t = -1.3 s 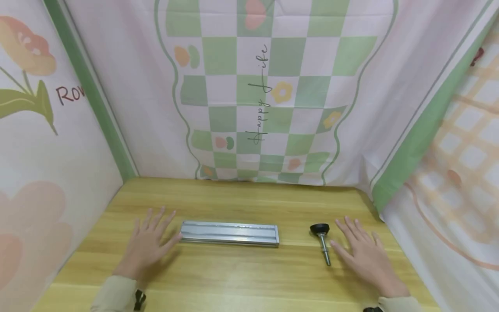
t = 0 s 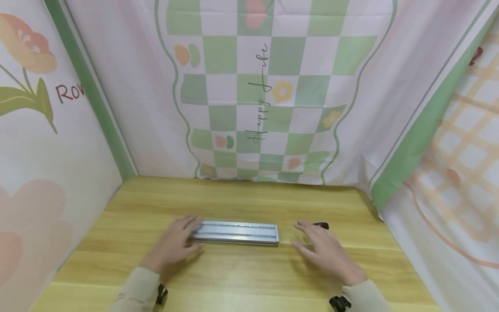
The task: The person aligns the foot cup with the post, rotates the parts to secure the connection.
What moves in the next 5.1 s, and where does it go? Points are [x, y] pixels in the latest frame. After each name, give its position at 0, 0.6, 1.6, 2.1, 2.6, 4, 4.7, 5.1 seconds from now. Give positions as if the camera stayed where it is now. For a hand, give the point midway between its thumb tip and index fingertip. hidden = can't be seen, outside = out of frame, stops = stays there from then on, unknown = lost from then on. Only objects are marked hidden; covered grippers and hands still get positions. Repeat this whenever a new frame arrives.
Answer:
silver aluminum post: [231, 233] [231, 233] [236, 233] [235, 232] [236, 231] [243, 220] [248, 216] [252, 213]
left hand: [213, 231] [219, 232] [219, 231] [219, 230] [219, 231] [227, 225] [234, 225] [240, 225]
right hand: [304, 233] [288, 235] [282, 232] [281, 233] [281, 231] [289, 216] [289, 204] [291, 196]

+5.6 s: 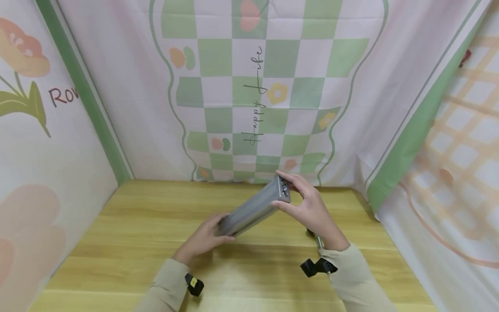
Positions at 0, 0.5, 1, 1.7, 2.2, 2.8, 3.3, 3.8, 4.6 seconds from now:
silver aluminum post: [253, 210] [257, 208] [260, 207] [262, 209] [266, 213] [267, 218] [264, 214] [261, 211] [258, 213]
left hand: [244, 225] [254, 228] [264, 229] [272, 228] [273, 230] [276, 230] [275, 226] [272, 226] [268, 225]
right hand: [286, 189] [280, 183] [273, 183] [273, 180] [275, 179] [279, 177] [280, 177] [279, 177] [278, 184]

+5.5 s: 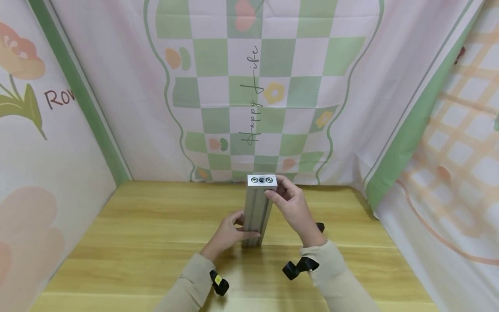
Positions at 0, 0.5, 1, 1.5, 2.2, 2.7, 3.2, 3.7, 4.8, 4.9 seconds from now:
left hand: [267, 225] [268, 225] [264, 224] [264, 222] [261, 198] [263, 179] stops
right hand: [276, 185] [276, 190] [276, 184] [276, 176] [276, 175] [275, 176] [281, 178] [289, 182] [311, 202] [312, 203]

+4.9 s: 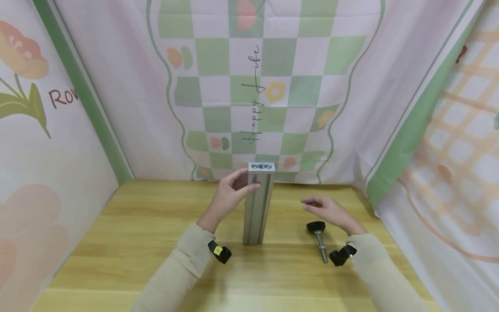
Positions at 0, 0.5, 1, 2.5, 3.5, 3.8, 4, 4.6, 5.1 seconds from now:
black foot cup with threaded stem: [319, 237] [319, 237] [318, 237] [317, 231] [315, 211] [314, 205] [314, 197] [310, 180] [305, 162]
right hand: [313, 202] [317, 215] [319, 223] [325, 216] [325, 195] [325, 188] [327, 179] [325, 163] [320, 144]

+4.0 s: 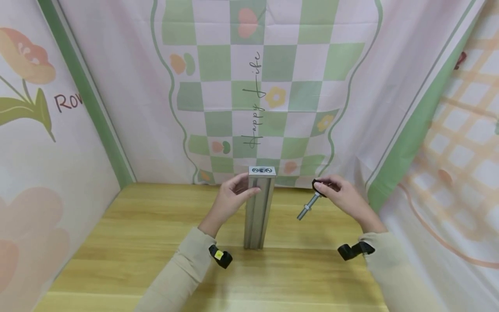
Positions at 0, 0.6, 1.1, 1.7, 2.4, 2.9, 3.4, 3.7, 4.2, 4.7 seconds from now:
black foot cup with threaded stem: [313, 198] [310, 183] [306, 165] [291, 147] [275, 144] [270, 146] [266, 146] stops
right hand: [327, 183] [325, 166] [320, 148] [304, 129] [283, 127] [275, 132] [269, 131] [263, 132] [267, 126] [267, 128]

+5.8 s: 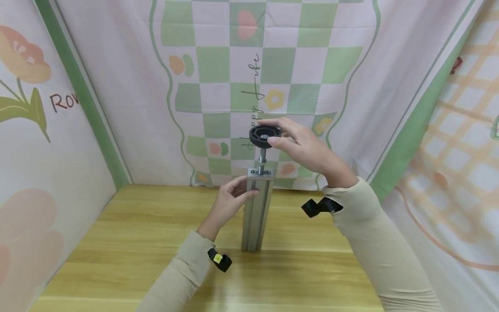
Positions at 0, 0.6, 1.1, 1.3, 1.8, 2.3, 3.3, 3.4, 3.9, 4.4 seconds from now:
right hand: [274, 130] [275, 133] [271, 128] [272, 129] [264, 135] [270, 125] [269, 134] [270, 132] [274, 129] [266, 132]

